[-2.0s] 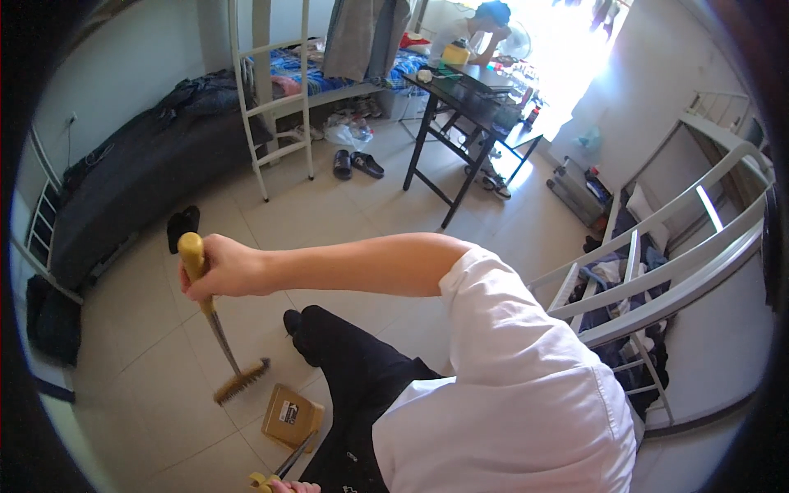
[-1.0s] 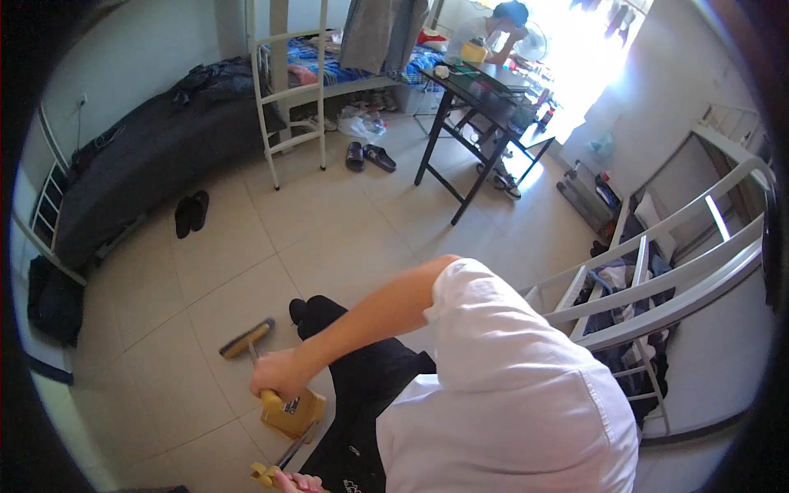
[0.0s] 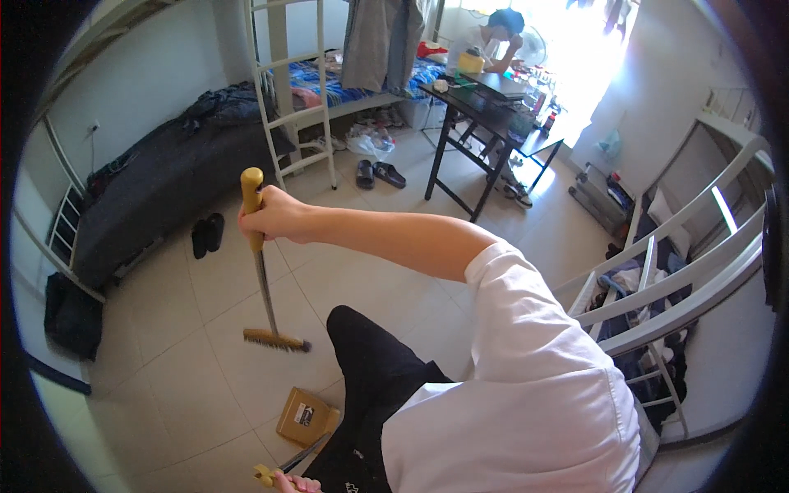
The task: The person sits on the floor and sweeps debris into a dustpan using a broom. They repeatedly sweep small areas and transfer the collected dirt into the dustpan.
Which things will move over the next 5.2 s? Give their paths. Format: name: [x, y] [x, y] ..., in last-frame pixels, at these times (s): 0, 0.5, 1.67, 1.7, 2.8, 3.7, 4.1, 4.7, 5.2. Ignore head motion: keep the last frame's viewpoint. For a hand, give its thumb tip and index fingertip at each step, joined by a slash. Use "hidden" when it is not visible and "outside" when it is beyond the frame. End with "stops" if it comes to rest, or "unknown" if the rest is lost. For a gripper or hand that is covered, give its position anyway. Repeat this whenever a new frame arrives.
yellow broom with metal shaft: [264, 283] [277, 309] [301, 274] [300, 274] [257, 366] [221, 293] [230, 295] [242, 340] [267, 414]
yellow long-handled dustpan: [307, 420] [306, 420] [265, 417] [264, 419] [255, 422] [245, 429] [245, 432] [247, 444] [249, 438]
left hand: [273, 471]/[296, 486] [273, 469]/[296, 485] [231, 470]/[231, 477] [229, 468]/[229, 475] [204, 452]/[200, 453] [209, 441]/[207, 441] [208, 443]/[207, 445] [202, 440]/[203, 440] [201, 441]/[199, 443]
right hand: [242, 228]/[246, 228] [263, 354]/[260, 349] [296, 194]/[292, 192] [294, 191]/[291, 191] [263, 314]/[262, 311] [228, 293]/[222, 288] [232, 291]/[237, 291] [277, 340]/[275, 338] [296, 392]/[298, 384]

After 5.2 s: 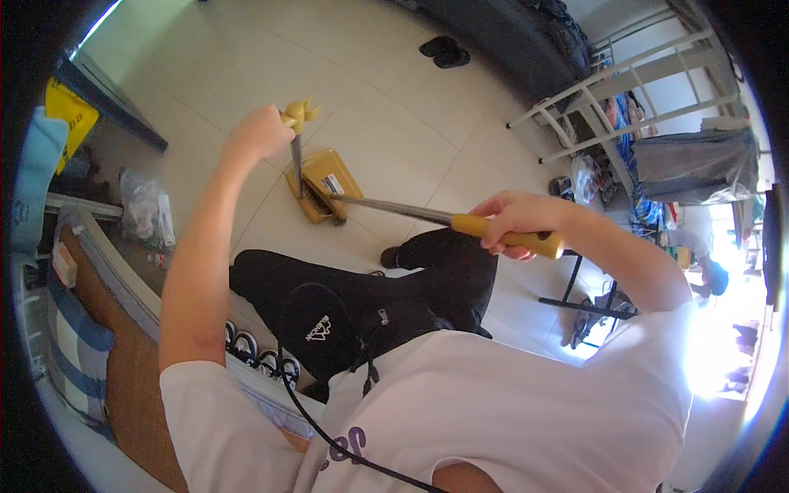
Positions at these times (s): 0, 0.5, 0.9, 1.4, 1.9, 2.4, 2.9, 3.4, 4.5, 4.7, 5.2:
yellow broom with metal shaft: [413, 212] [445, 90] [411, 127] [417, 229] [507, 203] [599, 254] [572, 324] [557, 360] [515, 329] [505, 320] [511, 292]
yellow long-handled dustpan: [320, 185] [313, 200] [308, 200] [310, 204] [336, 211] [417, 212] [445, 217] [408, 218] [367, 191] [366, 189] [376, 189]
left hand: [283, 128]/[273, 126] [268, 157]/[257, 165] [265, 173]/[255, 175] [263, 164]/[253, 167] [292, 163]/[279, 158] [368, 146]/[353, 136] [396, 117]/[391, 103] [377, 85]/[382, 71] [307, 50]/[311, 39] [310, 46]/[313, 35] [343, 50]/[345, 38]
right hand: [490, 248]/[466, 234] [472, 108]/[478, 112] [423, 163]/[428, 158] [511, 268]/[489, 245] [583, 247]/[564, 225] [654, 269]/[631, 277] [594, 303]/[587, 317] [586, 363]/[583, 360] [520, 343]/[522, 339] [510, 338]/[512, 334] [529, 314]/[529, 310]

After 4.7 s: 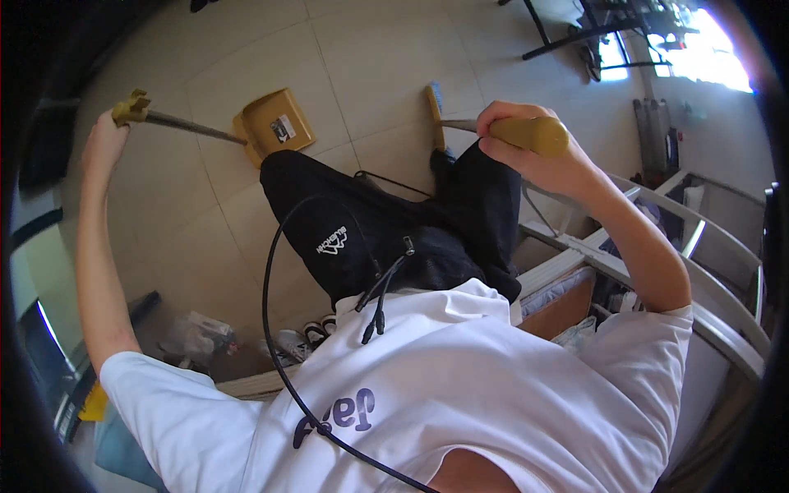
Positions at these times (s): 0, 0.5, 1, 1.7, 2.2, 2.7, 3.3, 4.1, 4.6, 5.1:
yellow broom with metal shaft: [466, 124] [442, 92] [442, 55] [388, 32] [329, 64] [268, 106] [273, 95] [299, 34] [301, 76] [279, 119]
yellow long-handled dustpan: [271, 128] [285, 115] [277, 93] [228, 163] [219, 163] [217, 161] [221, 170] [224, 205] stops
left hand: [118, 125]/[114, 117] [143, 88]/[137, 81] [108, 121]/[100, 112] [101, 187]/[94, 172] [105, 166]/[98, 146] [111, 147]/[106, 132] [105, 182]/[98, 162] [121, 293]/[112, 286] [132, 321]/[125, 319] [129, 321]/[120, 316]
right hand: [488, 139]/[488, 133] [484, 99]/[482, 95] [485, 53]/[476, 49] [404, 35]/[413, 31] [352, 86]/[360, 72] [299, 139]/[298, 119] [305, 88]/[305, 84] [343, 13]/[342, 8] [315, 85]/[322, 76] [298, 126]/[303, 123]

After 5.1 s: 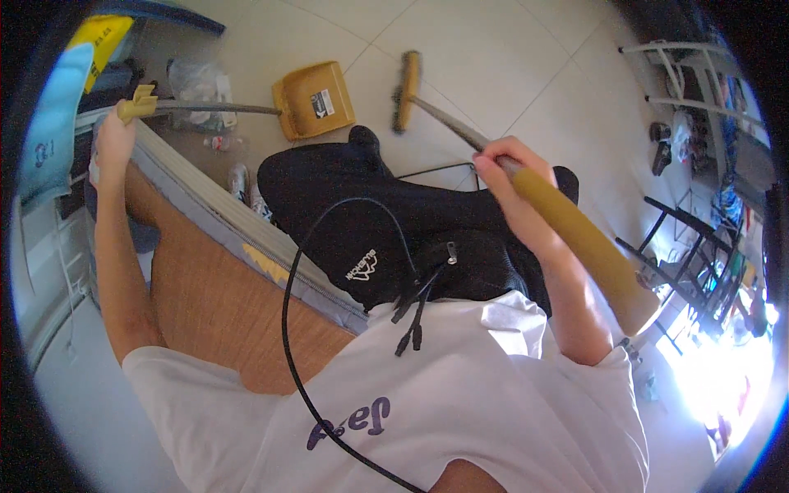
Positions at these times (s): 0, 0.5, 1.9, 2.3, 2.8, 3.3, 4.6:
yellow broom with metal shaft: [469, 134] [454, 135] [413, 123] [499, 43] [383, 121] [451, 121] [390, 126]
yellow long-handled dustpan: [311, 102] [305, 109] [283, 126] [283, 118] [288, 110] [296, 106] [335, 77]
left hand: [131, 115]/[127, 101] [135, 122]/[129, 110] [141, 200]/[135, 197] [132, 176]/[122, 166] [135, 139]/[126, 132] [138, 141]/[131, 134] [165, 64]/[163, 55]
right hand: [477, 165]/[481, 164] [493, 154]/[491, 149] [468, 149]/[462, 147] [530, 66]/[528, 58] [399, 181]/[395, 169] [496, 147]/[490, 136] [383, 172]/[387, 157]

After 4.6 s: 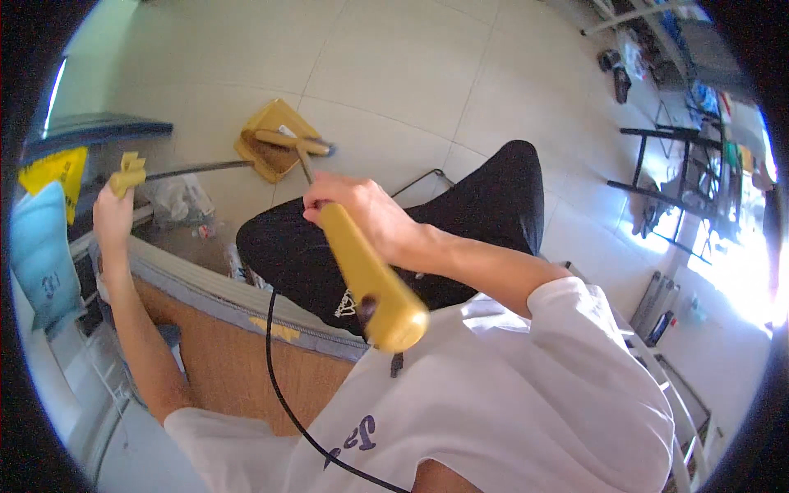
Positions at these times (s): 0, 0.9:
yellow broom with metal shaft: [313, 179] [609, 134]
yellow long-handled dustpan: [274, 143] [341, 85]
left hand: [127, 183]/[123, 175] [161, 58]/[157, 43]
right hand: [322, 220]/[320, 206] [626, 146]/[626, 145]

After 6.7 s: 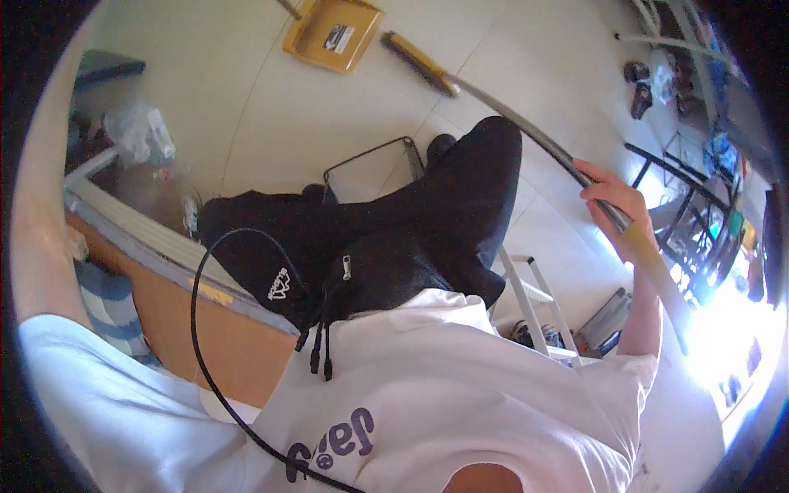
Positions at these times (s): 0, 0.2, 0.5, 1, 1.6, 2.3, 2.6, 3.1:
yellow broom with metal shaft: [542, 139] [582, 179] [624, 214] [452, 186] [473, 207] [393, 181] [338, 155] [571, 182]
yellow long-handled dustpan: hidden [327, 36] [329, 62] [340, 126] [327, 128] [311, 141] [302, 148] [299, 153]
right hand: [593, 206]/[587, 196] [625, 246]/[626, 236] [631, 250]/[635, 234] [380, 210]/[388, 202] [503, 222]/[503, 210] [364, 193]/[372, 178] [328, 161]/[330, 145] [584, 198]/[589, 182]

